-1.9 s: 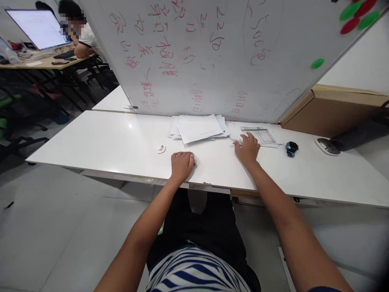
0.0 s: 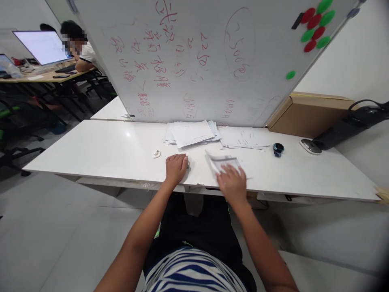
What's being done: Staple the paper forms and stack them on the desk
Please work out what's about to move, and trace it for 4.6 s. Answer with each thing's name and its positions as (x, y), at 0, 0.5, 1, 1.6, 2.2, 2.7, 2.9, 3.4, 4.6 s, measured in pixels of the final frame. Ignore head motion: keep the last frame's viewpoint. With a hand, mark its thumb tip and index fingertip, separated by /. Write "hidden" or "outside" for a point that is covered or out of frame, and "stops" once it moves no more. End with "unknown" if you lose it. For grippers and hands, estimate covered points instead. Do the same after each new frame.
paper forms with printed table: (225, 166) (220, 183) (220, 186) (217, 189) (218, 185) (215, 165) (205, 172) (214, 165) (214, 168)
left hand: (185, 158)/(188, 157) (196, 197)/(200, 198) (201, 195)/(203, 195) (196, 193)/(197, 197) (198, 192)/(199, 189) (195, 171)/(192, 166) (192, 171)/(190, 168) (200, 165)/(199, 162) (199, 175)/(200, 172)
right hand: (219, 173)/(216, 172) (213, 205)/(208, 196) (238, 200)/(239, 198) (240, 206)/(237, 198) (241, 200)/(238, 197) (228, 174)/(228, 171) (222, 172)/(220, 169) (228, 168)/(226, 165) (219, 175)/(218, 173)

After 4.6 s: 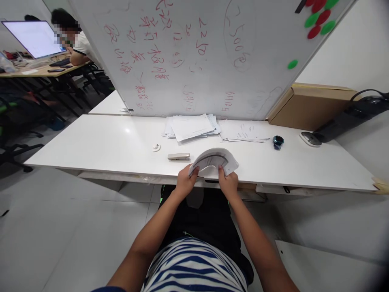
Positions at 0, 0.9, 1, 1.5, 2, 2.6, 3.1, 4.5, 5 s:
paper forms with printed table: (213, 161) (209, 177) stops
left hand: (198, 168)/(199, 165) (175, 154)/(179, 151) (175, 154)/(178, 151) (174, 152)/(178, 150) (196, 135)/(193, 132) (198, 142)/(194, 135) (198, 144)/(194, 136) unknown
right hand: (218, 167)/(217, 166) (223, 186)/(223, 186) (223, 185)/(223, 186) stops

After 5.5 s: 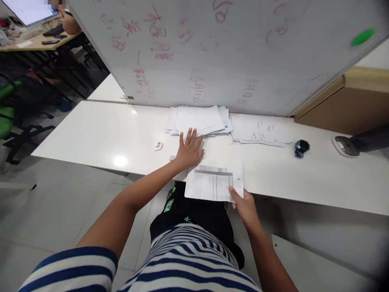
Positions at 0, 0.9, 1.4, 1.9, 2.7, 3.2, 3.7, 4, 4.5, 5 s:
paper forms with printed table: (215, 181) (236, 176) (230, 175) (217, 143) (201, 124) stops
paper forms with scattered text: (261, 129) (261, 129) (261, 129) (261, 129) (261, 129) (263, 131) (260, 130) (259, 130) (218, 173) (220, 181)
left hand: (203, 150)/(203, 134) (179, 157)/(177, 148) (180, 156)/(180, 150) (180, 155)/(180, 151) (179, 156)/(180, 151) (180, 155)/(180, 151) (180, 155)/(180, 151) (180, 155)/(180, 151) (206, 189)/(211, 180) (204, 192)/(211, 188)
right hand: (229, 187)/(230, 193) (253, 189)/(252, 185) (248, 186)/(246, 182) (233, 145)/(233, 148) (240, 126)/(246, 119) (243, 134)/(252, 131) (247, 135)/(248, 132) (259, 134)/(254, 135) (215, 186)/(213, 179) (250, 198)/(250, 196)

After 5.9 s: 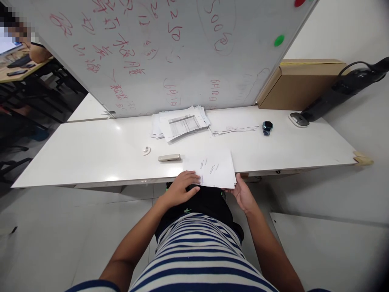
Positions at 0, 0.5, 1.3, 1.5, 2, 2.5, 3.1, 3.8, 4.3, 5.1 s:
paper forms with scattered text: (210, 169) (206, 186) (216, 151) (210, 152) (209, 163) (203, 176) stops
left hand: (197, 186)/(201, 182) (187, 181)/(194, 181) (195, 159)/(197, 156) (194, 158)/(196, 156) (190, 164)/(190, 157) (172, 152)/(176, 149) (183, 147)/(179, 137) (183, 149)/(183, 141) (183, 150)/(185, 143) (186, 150)/(188, 144)
right hand: (236, 174)/(224, 177) (227, 190)/(224, 190) (222, 154)/(223, 150) (220, 156)/(221, 152) (221, 168)/(221, 166) (215, 180)/(215, 178) stops

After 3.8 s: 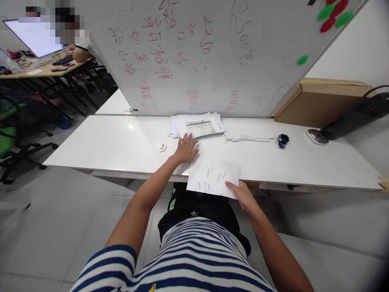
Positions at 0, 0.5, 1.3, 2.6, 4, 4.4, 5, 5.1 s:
paper forms with scattered text: (213, 177) (213, 178) (213, 180) (225, 177) (217, 123) (201, 127) stops
left hand: (198, 149)/(198, 142) (197, 150)/(199, 144) (200, 151)/(203, 146) (190, 157)/(189, 152) (192, 160)/(186, 158) (192, 160)/(186, 158) (190, 159)/(187, 155) (189, 154)/(188, 152)
right hand: (225, 182)/(224, 179) (225, 183)/(224, 181) (225, 183)/(224, 182) (238, 182)/(237, 180) (225, 129)/(227, 127) (228, 129)/(237, 122) (237, 137)/(246, 131) (237, 136)/(246, 131)

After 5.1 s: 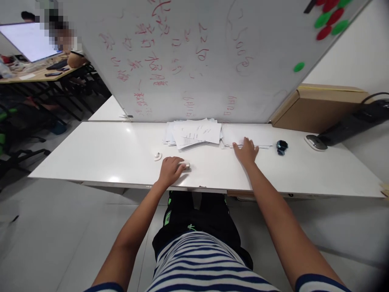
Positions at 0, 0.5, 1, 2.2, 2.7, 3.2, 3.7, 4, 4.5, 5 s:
paper forms with scattered text: (198, 133) (200, 130) (196, 130) (189, 133) stops
paper forms with red stamp: (246, 136) (253, 135) (253, 135) (237, 184) (231, 197) (230, 196) (224, 191) (226, 180) (222, 178) (223, 177)
left hand: (186, 163)/(185, 161) (206, 141)/(210, 137) (201, 142)/(204, 139) (217, 187)/(219, 184) (210, 192)/(210, 192) (202, 184)/(200, 192) (198, 180)/(199, 185) (208, 174)/(207, 170) (204, 165)/(202, 160) (208, 167)/(208, 164)
right hand: (235, 143)/(244, 137) (239, 142)/(240, 140) (240, 141)/(240, 140) (221, 207)/(220, 196) (248, 200)/(247, 197) (254, 199)/(250, 196) (243, 197)/(242, 190) (240, 185)/(242, 181) (233, 171)/(233, 167) (232, 170)/(233, 168)

